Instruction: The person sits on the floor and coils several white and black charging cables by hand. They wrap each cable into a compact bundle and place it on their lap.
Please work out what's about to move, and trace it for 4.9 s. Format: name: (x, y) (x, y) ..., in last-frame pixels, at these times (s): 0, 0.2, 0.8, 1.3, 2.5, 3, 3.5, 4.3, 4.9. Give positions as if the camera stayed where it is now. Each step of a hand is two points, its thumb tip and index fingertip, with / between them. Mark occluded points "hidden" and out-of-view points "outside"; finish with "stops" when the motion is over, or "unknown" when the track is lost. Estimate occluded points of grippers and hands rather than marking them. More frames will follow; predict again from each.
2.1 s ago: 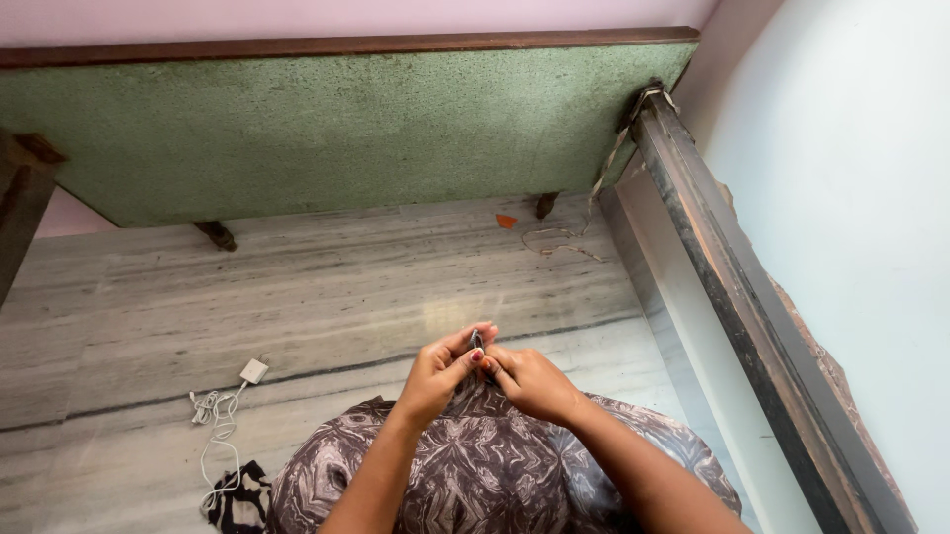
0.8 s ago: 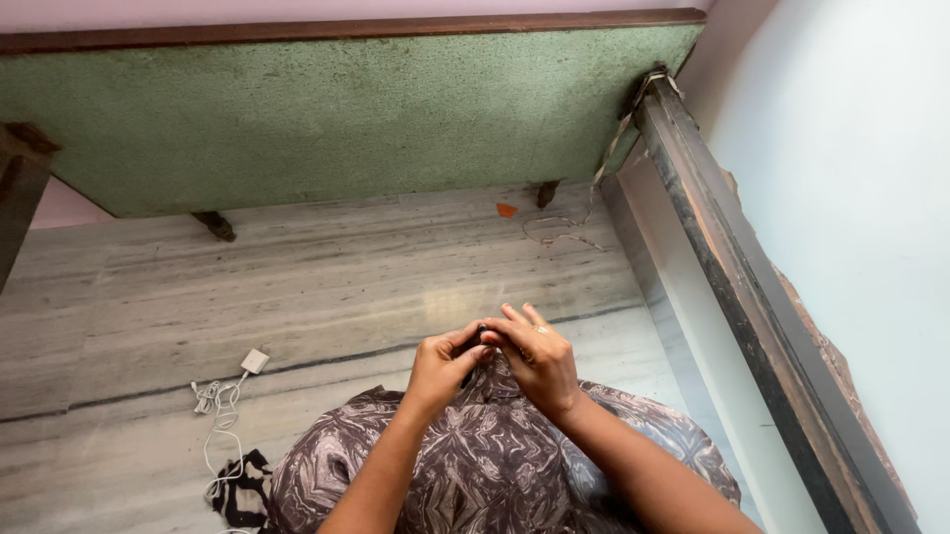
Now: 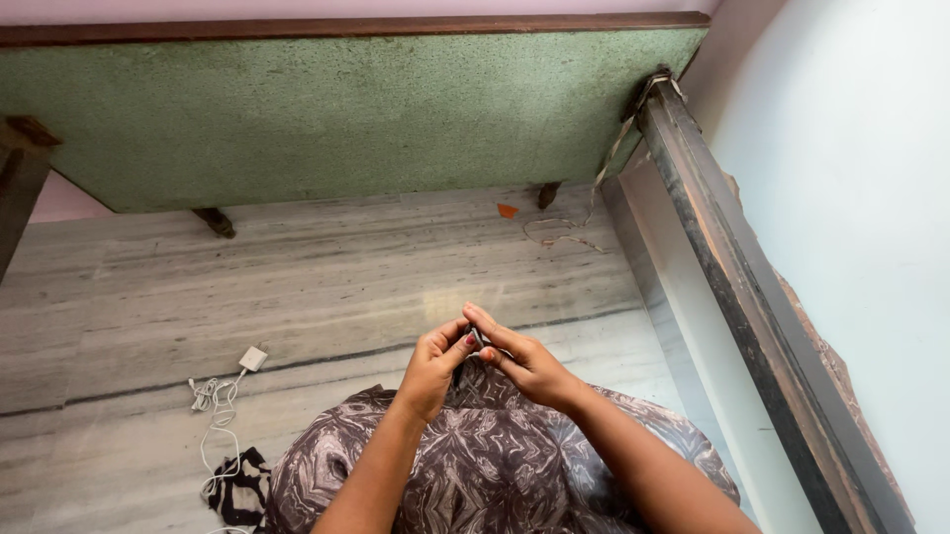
dark grey charging cable: (475, 340) (479, 338) (471, 332) (465, 326) (489, 343) (489, 328) (482, 335) (490, 331) (506, 334)
left hand: (473, 336)/(484, 321) (476, 338)/(487, 320) (463, 332)/(486, 319) (460, 323)/(474, 311) (478, 341)/(474, 315) (483, 342)/(491, 316) (485, 345)/(486, 322) (477, 331)/(493, 329) (493, 340)/(510, 349)
right hand: (483, 353)/(468, 309) (480, 350)/(468, 317) (488, 343)/(468, 321) (491, 348)/(485, 336) (485, 356)/(479, 330) (506, 328)/(501, 312) (499, 328)/(493, 321) (508, 333)/(479, 316) (495, 346)/(497, 318)

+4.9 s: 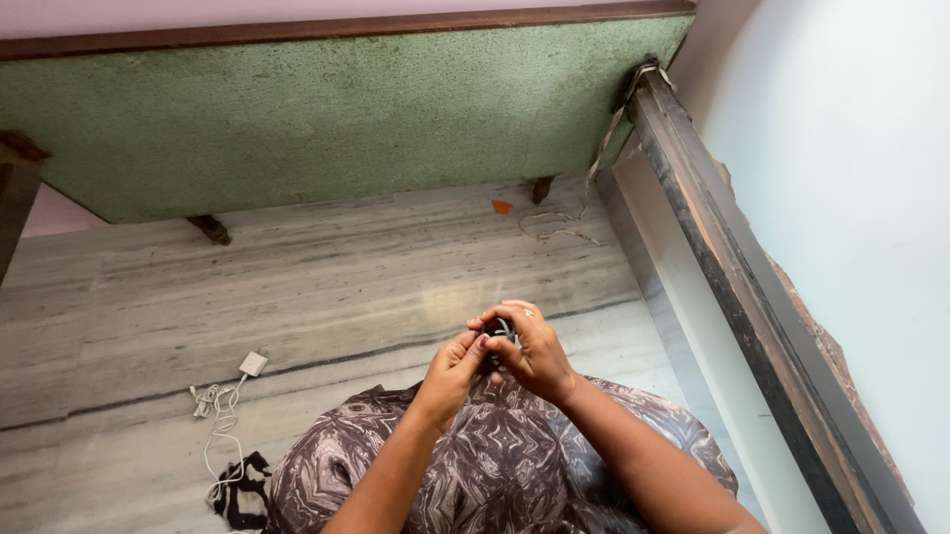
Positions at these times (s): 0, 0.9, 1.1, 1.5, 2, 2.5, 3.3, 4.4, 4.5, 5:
dark grey charging cable: (499, 331) (493, 328) (437, 312) (439, 310) (480, 333) (474, 333) (449, 312) (405, 300) (420, 305) (466, 316)
left hand: (486, 338)/(504, 346) (489, 344)/(499, 336) (438, 321)/(451, 326) (441, 318)/(457, 319) (472, 343)/(467, 344) (475, 343)/(472, 333) (448, 320)/(460, 330) (405, 309)/(418, 309) (421, 309)/(433, 308) (452, 328)/(451, 316)
right hand: (487, 343)/(489, 315) (511, 327)/(481, 316) (487, 344)/(458, 307) (487, 342)/(488, 325) (495, 343)/(478, 309) (489, 331)/(483, 315) (486, 329)/(481, 322) (473, 339)/(471, 348) (485, 332)/(482, 336) (484, 338)/(480, 329)

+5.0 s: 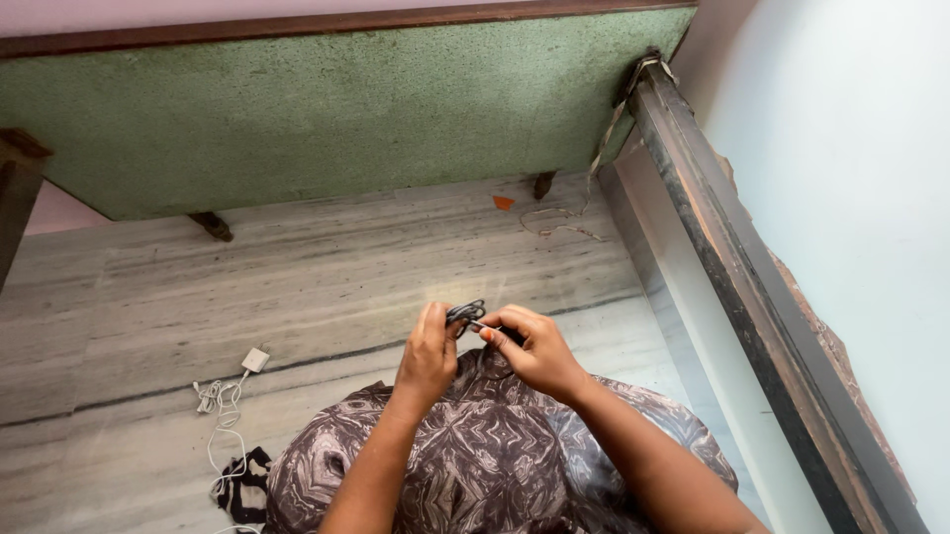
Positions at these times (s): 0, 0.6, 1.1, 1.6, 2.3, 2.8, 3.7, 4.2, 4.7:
dark grey charging cable: (466, 313) (497, 328) (491, 337) (445, 313) (487, 336) (527, 385) (426, 303) (428, 301) (508, 360)
left hand: (452, 324)/(451, 313) (486, 341)/(484, 346) (494, 349)/(485, 358) (436, 320)/(455, 320) (484, 345)/(489, 359) (520, 390)/(512, 405) (426, 318)/(418, 322) (418, 310)/(407, 310) (490, 373)/(484, 362)
right hand: (484, 334)/(480, 325) (518, 303)/(519, 294) (509, 306)/(510, 297) (488, 326)/(485, 323) (496, 316)/(498, 273) (493, 327)/(459, 320) (493, 334)/(475, 320) (489, 359)/(462, 345) (506, 329)/(507, 318)

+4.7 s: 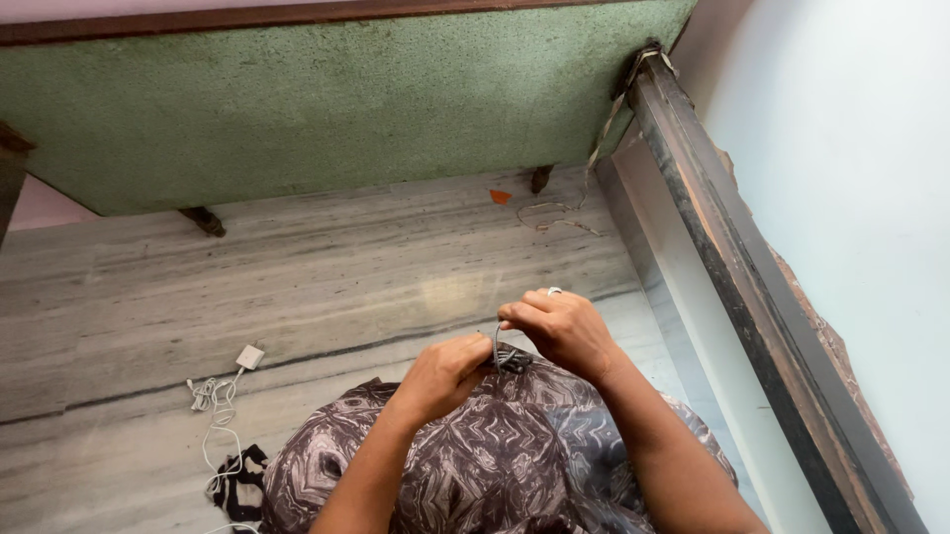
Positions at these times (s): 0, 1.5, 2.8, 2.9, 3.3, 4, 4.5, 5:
dark grey charging cable: (508, 356) (471, 317) (468, 316) (465, 312) (470, 315) (477, 320) (479, 322) (475, 335)
left hand: (490, 369)/(483, 357) (463, 330)/(465, 300) (459, 324)/(466, 300) (453, 320)/(461, 297) (461, 327)/(464, 296) (469, 334)/(473, 298) (473, 339)/(478, 304) (482, 348)/(493, 319)
right hand: (506, 324)/(507, 313) (494, 329)/(492, 326) (493, 334)/(486, 315) (503, 325)/(493, 309) (494, 329)/(484, 311) (490, 333)/(492, 318) (488, 340)/(486, 325) (489, 353)/(487, 336)

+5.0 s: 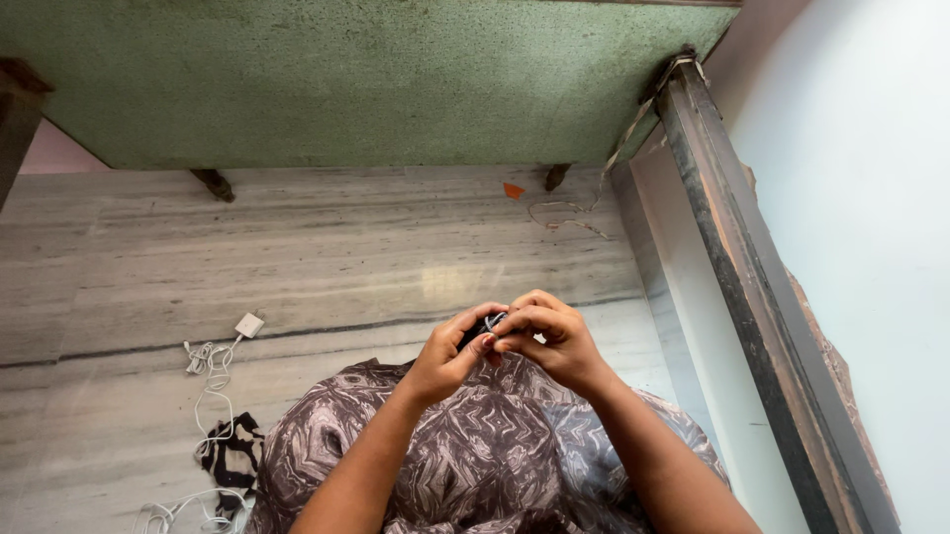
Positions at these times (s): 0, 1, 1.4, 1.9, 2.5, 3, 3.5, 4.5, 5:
white charger with cable: (226, 359) (226, 359) (226, 359) (271, 342) (473, 269) (531, 267) (529, 265) (480, 287) (494, 272)
left hand: (494, 338)/(506, 310) (245, 502)/(235, 502) (252, 407)/(230, 395) (288, 382)/(279, 360) (423, 311)/(390, 256) (507, 341)/(491, 289) (503, 331)/(521, 325) (434, 286)/(453, 280) (460, 314)/(485, 313)
right hand: (502, 343)/(501, 327) (528, 367)/(530, 336) (534, 375)/(536, 345) (528, 372)/(529, 340) (439, 394)/(439, 391) (553, 319)/(528, 302) (554, 275)/(523, 262) (509, 323)/(498, 319) (500, 340)/(478, 304)

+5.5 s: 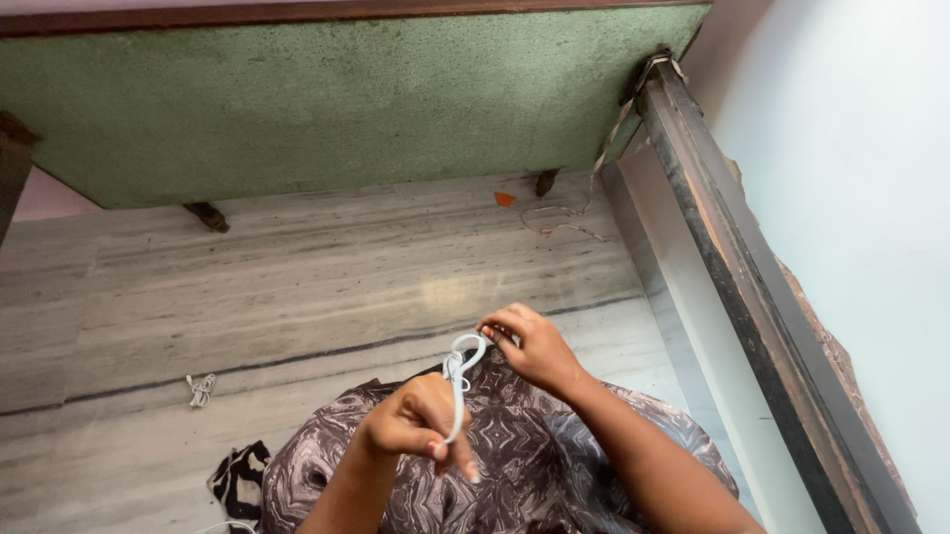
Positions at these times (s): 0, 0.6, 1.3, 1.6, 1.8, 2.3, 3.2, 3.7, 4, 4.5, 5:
white charger with cable: (457, 368) (456, 370) (457, 356) (439, 337) (424, 341) (470, 349) (516, 347) (493, 338) (478, 348) (483, 346) (505, 336)
left hand: (441, 450)/(460, 466) (403, 425)/(429, 444) (440, 330)/(443, 279) (393, 305)/(365, 254) (346, 291)/(313, 253) (417, 311)/(420, 329) (505, 365)/(515, 346) (490, 355)/(480, 343) (469, 345)/(470, 330) (466, 342)/(479, 329) (487, 350)/(499, 331)
right hand: (485, 335)/(479, 325) (483, 344)/(471, 342) (502, 321)/(527, 271) (460, 376)/(445, 405) (464, 411)/(452, 409) (500, 361)/(484, 362) (533, 315)/(516, 306) (502, 329)/(487, 304) (490, 353)/(470, 353) (506, 352)/(478, 368) (513, 355)/(486, 338)

